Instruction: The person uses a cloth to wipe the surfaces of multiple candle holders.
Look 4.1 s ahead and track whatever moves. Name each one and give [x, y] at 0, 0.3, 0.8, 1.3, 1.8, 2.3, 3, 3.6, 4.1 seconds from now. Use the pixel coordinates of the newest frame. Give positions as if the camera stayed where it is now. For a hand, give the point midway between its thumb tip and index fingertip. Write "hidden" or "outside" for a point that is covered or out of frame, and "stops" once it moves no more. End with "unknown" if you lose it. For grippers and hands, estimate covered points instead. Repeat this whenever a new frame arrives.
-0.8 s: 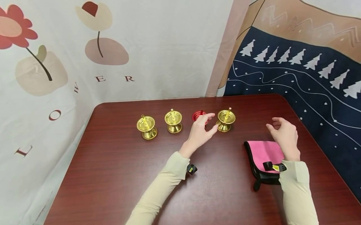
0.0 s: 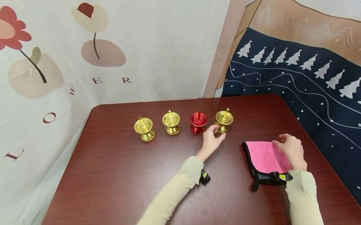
gold candle holder: [223, 121] [223, 121] [223, 120] [223, 120] [224, 120] [227, 123] [228, 127] [228, 126] [220, 122]
pink cloth with black edge: [267, 159] [267, 159] [267, 159] [267, 159] [268, 159] [269, 158] [269, 156] [270, 150] [260, 140]
left hand: [217, 131] [217, 127] [217, 124] [217, 123] [219, 123] [221, 126] [223, 130] [223, 129] [213, 124]
right hand: [273, 141] [275, 145] [275, 151] [274, 151] [275, 148] [277, 143] [278, 138] [279, 133] [268, 121]

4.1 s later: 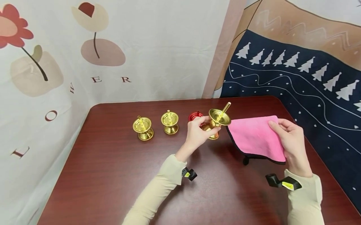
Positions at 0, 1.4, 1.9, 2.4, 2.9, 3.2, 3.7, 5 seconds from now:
gold candle holder: [218, 121] [190, 120] [189, 119] [188, 119] [188, 119] [188, 119] [189, 117] [188, 110]
pink cloth with black edge: [257, 138] [216, 131] [206, 124] [202, 129] [203, 125] [207, 121] [201, 129] [206, 124]
left hand: [212, 124] [185, 123] [185, 122] [187, 121] [186, 121] [183, 122] [186, 119] [183, 111]
right hand: [266, 122] [210, 111] [200, 113] [198, 116] [207, 110] [212, 108] [199, 116] [197, 113]

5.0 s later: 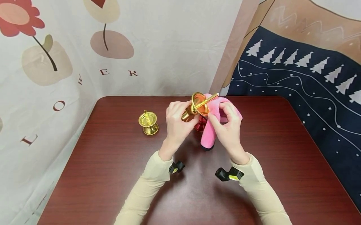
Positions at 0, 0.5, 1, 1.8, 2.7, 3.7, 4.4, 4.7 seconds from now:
gold candle holder: [196, 107] [196, 108] [192, 106] [195, 111] [196, 108] [200, 115] [201, 116] [197, 111]
pink cloth with black edge: [214, 121] [217, 122] [212, 121] [217, 114] [214, 129] [220, 119] [220, 119] [218, 125]
left hand: [191, 108] [190, 109] [188, 108] [193, 114] [191, 109] [195, 119] [195, 120] [192, 114]
right hand: [206, 110] [212, 109] [205, 117] [213, 109] [207, 114] [215, 107] [212, 108] [214, 111]

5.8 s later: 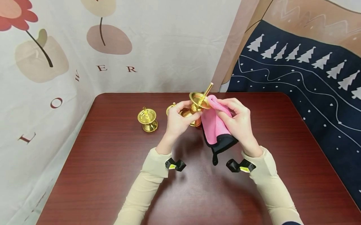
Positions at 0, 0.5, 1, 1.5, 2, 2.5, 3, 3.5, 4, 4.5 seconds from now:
gold candle holder: [198, 106] [194, 101] [199, 98] [201, 98] [202, 98] [204, 96] [206, 91] [205, 90] [199, 88] [203, 90]
pink cloth with black edge: [217, 124] [206, 129] [207, 126] [208, 126] [207, 126] [207, 124] [209, 120] [210, 118] [210, 123] [209, 116]
left hand: [193, 108] [188, 104] [192, 106] [194, 108] [194, 106] [191, 107] [193, 101] [191, 101] [186, 100] [191, 103]
right hand: [212, 106] [206, 110] [208, 105] [211, 104] [212, 105] [213, 104] [215, 100] [213, 99] [206, 110] [209, 100]

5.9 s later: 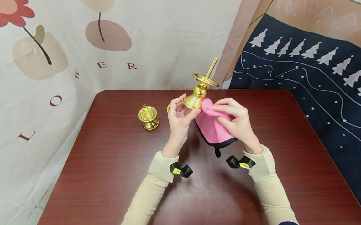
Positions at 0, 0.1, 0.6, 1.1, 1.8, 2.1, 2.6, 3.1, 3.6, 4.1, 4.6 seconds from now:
gold candle holder: [201, 89] [203, 89] [206, 87] [209, 91] [206, 92] [202, 90] [205, 91] [205, 94] [205, 94] [204, 94] [203, 92]
pink cloth with black edge: [214, 123] [213, 123] [210, 122] [214, 119] [219, 127] [214, 123] [210, 119] [211, 119] [209, 124] [209, 118] [213, 125]
left hand: [189, 102] [189, 102] [190, 97] [191, 101] [189, 102] [188, 102] [192, 105] [195, 108] [192, 108] [195, 108] [192, 106]
right hand: [210, 109] [213, 104] [208, 102] [212, 95] [209, 108] [212, 103] [200, 103] [208, 96] [195, 107] [204, 97] [208, 103]

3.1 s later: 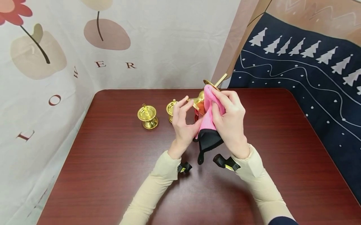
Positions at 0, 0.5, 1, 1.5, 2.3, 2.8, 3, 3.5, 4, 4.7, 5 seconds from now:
gold candle holder: [205, 93] [205, 93] [203, 93] [202, 91] [199, 89] [201, 88] [199, 87] [205, 91] [202, 89] [199, 88] [196, 88]
pink cloth with black edge: [210, 118] [208, 124] [208, 117] [212, 124] [212, 126] [209, 117] [209, 119] [211, 119] [212, 126] [211, 121] [215, 129]
left hand: [194, 108] [192, 108] [194, 107] [191, 106] [187, 104] [188, 102] [187, 101] [191, 103] [188, 101] [188, 102] [184, 101]
right hand: [207, 95] [195, 107] [203, 96] [208, 103] [209, 104] [209, 96] [206, 101] [211, 96] [205, 104] [207, 102] [206, 111]

